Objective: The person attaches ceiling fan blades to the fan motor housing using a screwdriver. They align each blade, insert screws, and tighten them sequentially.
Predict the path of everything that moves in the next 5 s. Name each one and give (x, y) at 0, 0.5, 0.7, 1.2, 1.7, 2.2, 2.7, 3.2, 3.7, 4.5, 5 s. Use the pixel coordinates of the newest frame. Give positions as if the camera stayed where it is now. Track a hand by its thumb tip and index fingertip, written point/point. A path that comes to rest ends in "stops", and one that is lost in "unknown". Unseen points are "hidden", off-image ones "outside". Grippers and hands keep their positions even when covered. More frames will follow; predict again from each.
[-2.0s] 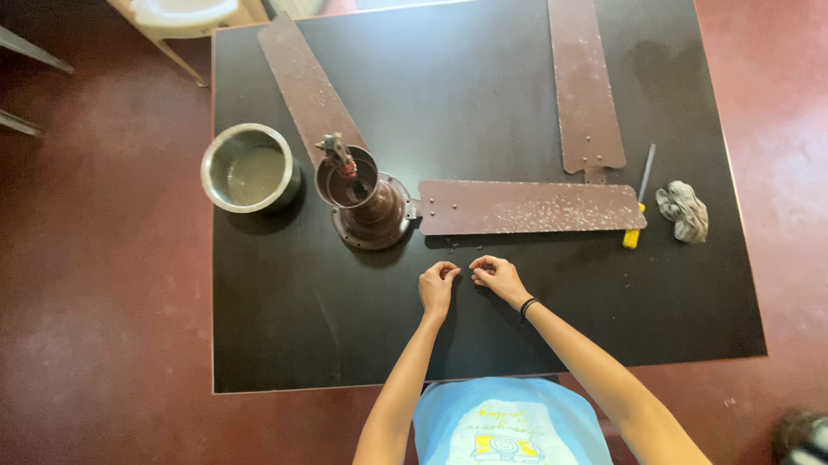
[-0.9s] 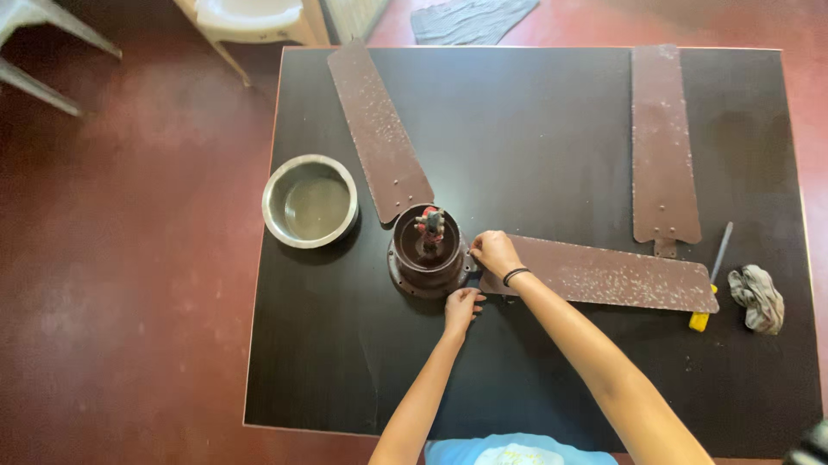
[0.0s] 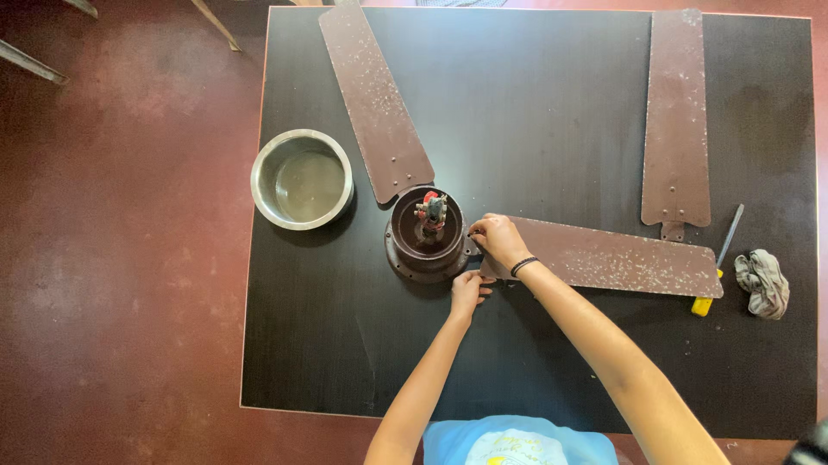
yellow-handled screwdriver: (719, 262) (719, 262) (719, 262) (719, 262) (719, 262) (719, 262) (719, 262) (719, 262) (720, 276) (699, 267) (719, 263)
left hand: (478, 279)/(487, 274) (477, 279)/(484, 274) (478, 280)/(486, 275) (472, 288)/(475, 291) (465, 271)/(473, 261) (453, 211)/(466, 189) (454, 213)/(464, 194) (576, 282)/(587, 277) (666, 315)/(664, 310) (714, 318)/(693, 315) (728, 317)/(705, 311)
right hand: (475, 236)/(473, 231) (476, 235)/(471, 224) (475, 237)/(473, 225) (478, 241)/(473, 230) (475, 240)/(469, 237) (468, 240)/(471, 236) (469, 243)/(471, 233) (589, 259)/(587, 252) (706, 292)/(706, 290) (694, 295)/(699, 291) (705, 300)/(710, 289)

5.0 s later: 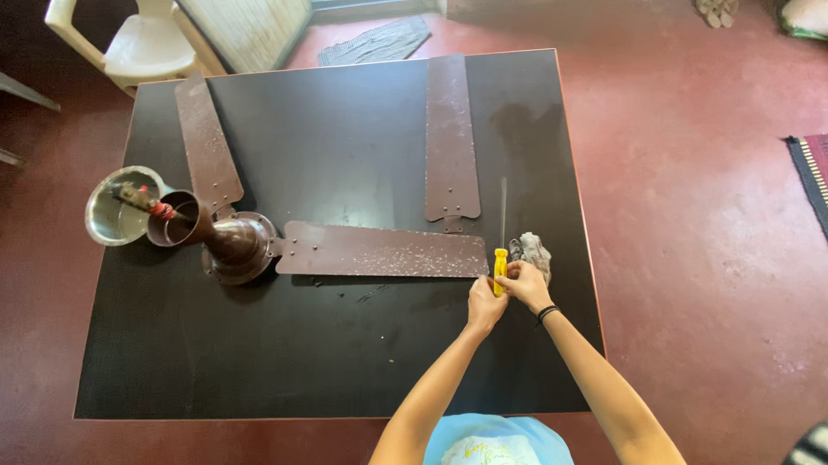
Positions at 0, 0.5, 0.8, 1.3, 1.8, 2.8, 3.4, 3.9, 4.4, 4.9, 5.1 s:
yellow-handled screwdriver: (501, 242) (394, 226) (300, 227) (211, 224) (223, 215) (225, 204) (226, 202) (231, 208) stops
left hand: (508, 287)/(493, 285) (404, 262)/(406, 272) (305, 251)/(310, 261) (217, 217)/(215, 225) (157, 180)/(153, 167) (168, 173)/(168, 165) (170, 173)/(170, 167) (179, 179)/(172, 166) (235, 214)/(234, 207) (236, 217)/(234, 207) (230, 222)/(231, 208)
right hand: (497, 277)/(507, 268) (403, 261)/(384, 242) (309, 253)/(292, 239) (237, 234)/(225, 213) (222, 219)/(236, 200) (223, 210)/(237, 191) (224, 209)/(238, 190) (237, 217)/(239, 197) (241, 226)/(245, 205) (236, 226)/(239, 201) (249, 227)/(252, 216)

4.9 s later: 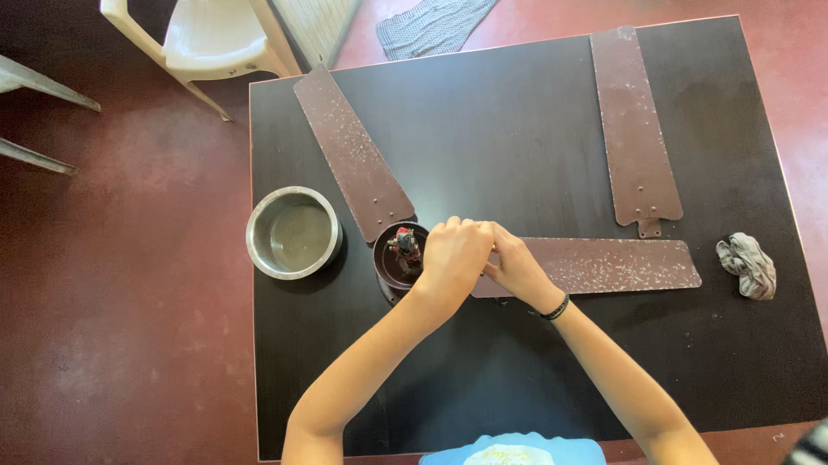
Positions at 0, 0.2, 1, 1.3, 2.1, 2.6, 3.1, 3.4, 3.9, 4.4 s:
right hand: (473, 261)/(474, 233) (476, 259)/(477, 246) (475, 263)/(476, 239) (477, 261)/(485, 250) (473, 262)/(475, 244) stops

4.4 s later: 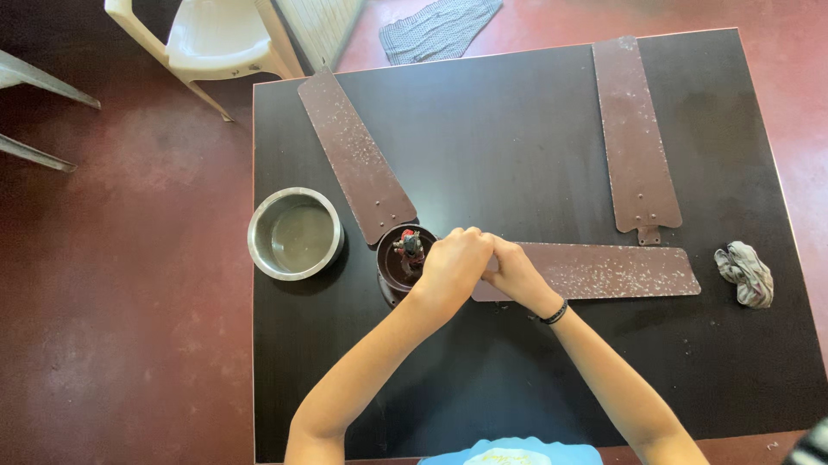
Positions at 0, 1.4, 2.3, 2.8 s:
yellow-handled screwdriver: (476, 251) (461, 254) (473, 269) (464, 260)
left hand: (470, 262)/(477, 251) (448, 217)/(438, 210) (439, 220)/(438, 203) (443, 227)/(437, 197)
right hand: (474, 266)/(475, 247) (458, 262)/(457, 242) (490, 275)/(487, 268) (469, 261)/(474, 261)

